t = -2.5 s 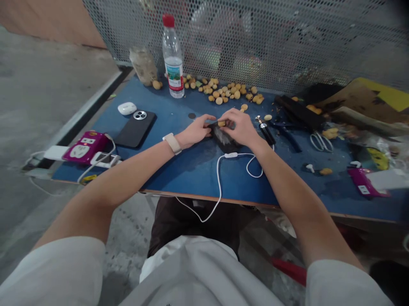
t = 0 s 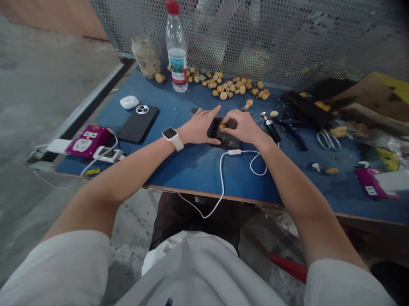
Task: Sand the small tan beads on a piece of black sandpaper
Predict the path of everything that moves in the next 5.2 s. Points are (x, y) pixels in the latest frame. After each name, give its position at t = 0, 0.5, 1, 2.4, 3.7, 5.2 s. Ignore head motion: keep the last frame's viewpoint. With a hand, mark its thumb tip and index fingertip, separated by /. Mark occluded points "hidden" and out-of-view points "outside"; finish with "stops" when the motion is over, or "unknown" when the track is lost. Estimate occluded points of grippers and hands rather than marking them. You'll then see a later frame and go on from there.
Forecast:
small tan bead: (222, 127) (222, 126) (218, 122) (219, 118) (219, 120) (232, 108)
right hand: (218, 130)/(221, 127) (216, 129)/(216, 125) (211, 127)/(213, 126) (214, 124)/(213, 123) (211, 126)/(211, 125) (229, 109)/(225, 106)

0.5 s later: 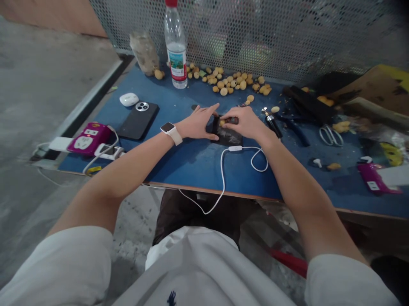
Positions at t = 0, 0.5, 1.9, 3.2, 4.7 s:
small tan bead: (222, 122) (218, 118) (219, 114) (219, 116) (232, 104)
right hand: (216, 125)/(216, 121) (211, 124)/(213, 122) (214, 120)/(213, 119) (211, 123)/(211, 121) (229, 104)/(225, 102)

